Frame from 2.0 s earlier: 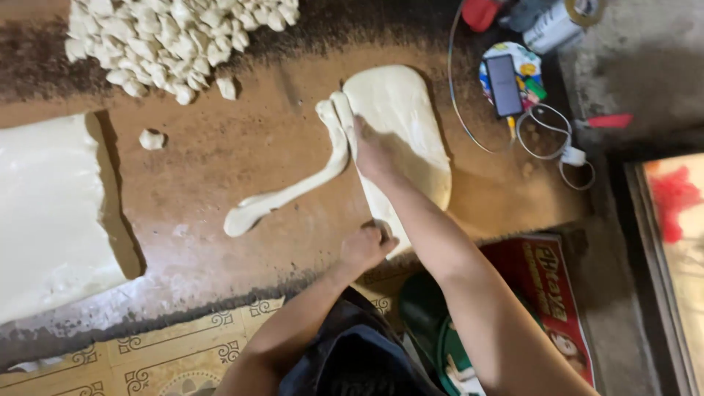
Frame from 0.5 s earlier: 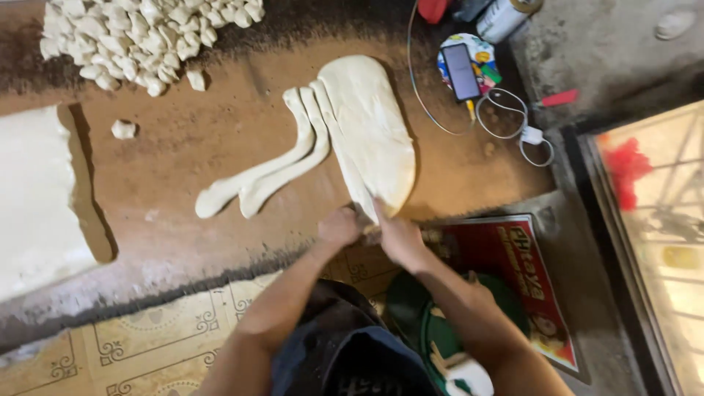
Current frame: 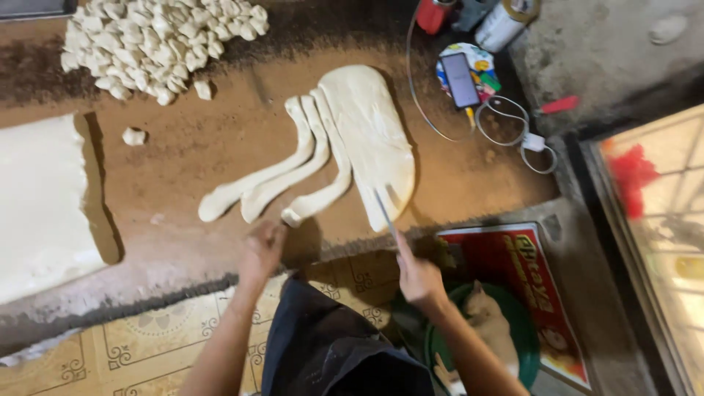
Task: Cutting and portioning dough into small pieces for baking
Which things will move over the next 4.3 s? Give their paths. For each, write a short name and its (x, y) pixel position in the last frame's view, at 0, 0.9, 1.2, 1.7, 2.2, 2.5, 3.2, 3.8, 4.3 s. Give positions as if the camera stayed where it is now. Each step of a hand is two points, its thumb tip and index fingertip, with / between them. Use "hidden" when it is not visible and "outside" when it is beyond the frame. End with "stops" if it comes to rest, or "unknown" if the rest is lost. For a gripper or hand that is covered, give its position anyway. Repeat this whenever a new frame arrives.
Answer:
long kitchen knife: (387, 218) (390, 230) (409, 250) (365, 160) stops
long dough strip: (277, 169) (277, 169) (277, 169) (274, 171) (236, 163) (176, 136) (70, 258) outside (43, 235)
dough strip: hidden (361, 185) (342, 190) stops
left hand: (287, 231)/(285, 232) (370, 236)/(361, 239) (325, 230)/(309, 226) (240, 186)/(268, 177) (265, 183)/(236, 142) (134, 138)/(129, 120) (176, 230)/(169, 215) (62, 202)/(64, 202) (101, 225)/(91, 232)
right hand: (399, 261)/(398, 233) (405, 270)/(393, 234) (411, 286)/(420, 262) (275, 131)/(277, 128) (235, 128)/(239, 119) (286, 114)/(318, 119) (97, 241)/(109, 225) (22, 207)/(9, 186) (144, 209)/(125, 168)

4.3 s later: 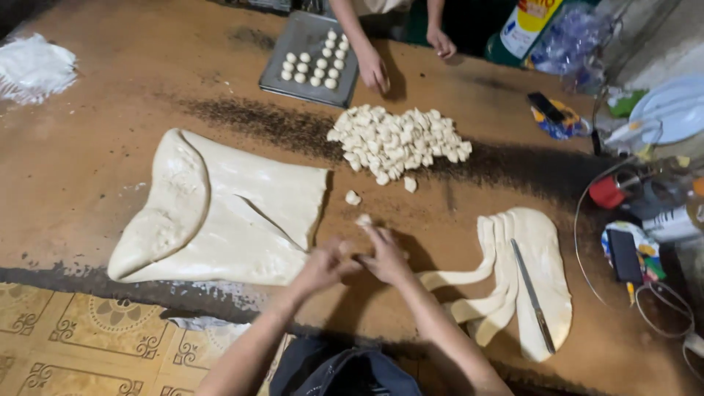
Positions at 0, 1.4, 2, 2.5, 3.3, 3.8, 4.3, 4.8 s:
long dough strip: (299, 249) (286, 228) (292, 238) (302, 247) (276, 224) (281, 228) (284, 218) (268, 216)
left hand: (360, 264)/(343, 264) (333, 249)/(346, 225) (350, 258)/(353, 248) (356, 276)/(348, 279) (325, 238)/(327, 236) (328, 252)/(326, 254) (318, 228)/(327, 217) (294, 236)/(317, 195)
right hand: (359, 257)/(362, 223) (342, 240)/(353, 226) (363, 261)/(364, 227) (356, 240)/(366, 243) (337, 238)/(344, 218) (333, 222)/(343, 229) (311, 225)/(315, 214) (296, 235)/(300, 225)

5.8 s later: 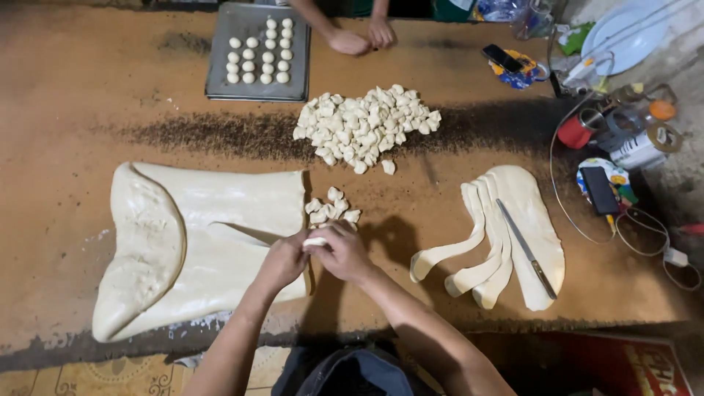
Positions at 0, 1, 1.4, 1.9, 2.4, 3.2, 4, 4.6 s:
long dough strip: (277, 235) (310, 253) (300, 227) (311, 231) (337, 258) (335, 257) (326, 229) (344, 223)
left hand: (312, 249)/(315, 237) (323, 259)/(340, 251) (299, 237)/(311, 213) (300, 245)/(313, 210) (342, 266)/(345, 267) (345, 262)/(346, 256) (338, 243)/(333, 215) (329, 233)/(362, 184)
right hand: (304, 246)/(305, 237) (327, 234)/(338, 227) (298, 231)/(299, 222) (311, 237)/(316, 214) (337, 240)/(350, 238) (353, 239)/(358, 229) (345, 242)/(345, 209) (330, 232)/(335, 219)

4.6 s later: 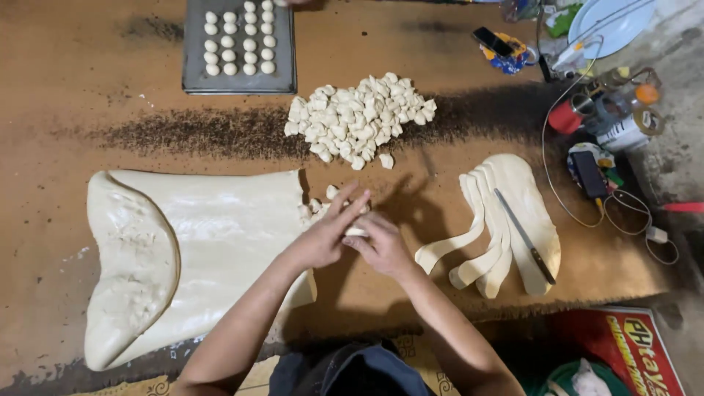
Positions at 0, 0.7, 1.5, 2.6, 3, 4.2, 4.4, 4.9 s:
long dough strip: (354, 231) (377, 256) (361, 232) (368, 234) hidden hidden hidden hidden
long dough strip: (470, 235) (470, 235) (470, 235) (470, 235) (470, 235) (470, 235) (466, 235) (442, 237)
small bunch of dough pieces: (321, 208) (321, 208) (321, 208) (321, 208) (337, 218) hidden hidden hidden
left hand: (338, 242)/(374, 191) (378, 285)/(373, 287) (370, 238)/(374, 233) (369, 248)/(366, 252) (324, 261)/(309, 219) (390, 260)/(385, 256) (407, 253)/(400, 262) (361, 245)/(361, 225)
right hand: (339, 240)/(343, 227) (365, 242)/(375, 243) (361, 228)/(361, 217) (358, 236)/(359, 229) (358, 240)/(371, 210) (425, 175)/(424, 180) (449, 189)/(462, 172) (482, 201)/(487, 195)

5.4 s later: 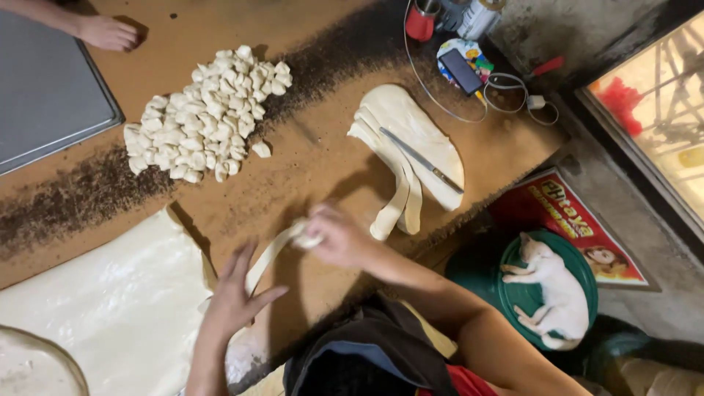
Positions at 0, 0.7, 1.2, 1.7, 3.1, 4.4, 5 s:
long dough strip: (269, 253) (320, 260) (270, 271) (281, 264) (260, 274) (240, 286) (255, 283)
left hand: (284, 290)/(256, 238) (316, 236)/(300, 208) (312, 256)/(305, 263) (293, 240)/(295, 227) (296, 241)/(302, 241) (291, 240)/(288, 250) (288, 243)/(290, 243)
right hand: (301, 236)/(310, 237) (302, 226)/(293, 220) (298, 234)/(311, 231) (281, 240)/(276, 236) (275, 245)/(283, 228) (262, 234)/(265, 231) (269, 250)/(275, 233)

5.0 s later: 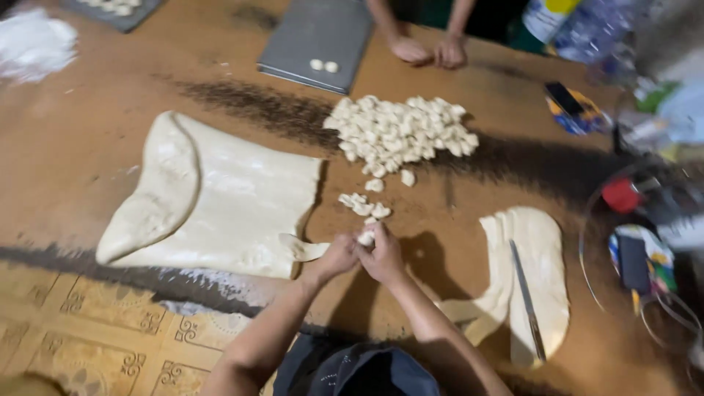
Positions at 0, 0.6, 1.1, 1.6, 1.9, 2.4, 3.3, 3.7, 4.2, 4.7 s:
long dough strip: (326, 250) (350, 232) (335, 234) (343, 236) (350, 243) (344, 236) (335, 244) (342, 252) (325, 236) (342, 239)
left hand: (364, 249)/(366, 251) (349, 240)/(360, 231) (321, 242)/(352, 201) (348, 234)/(350, 238) (353, 243)/(356, 244) (340, 247)/(339, 249) (335, 252)/(334, 254) (342, 260)/(350, 268) (317, 246)/(342, 206) (338, 247)/(345, 248)
right hand: (353, 239)/(366, 233) (346, 229)/(346, 221) (325, 236)/(331, 221) (337, 231)/(341, 223) (350, 233)/(353, 232) (330, 238)/(339, 224) (337, 245)/(337, 230) (333, 247)/(345, 240) (311, 240)/(318, 233) (326, 244)/(334, 230)

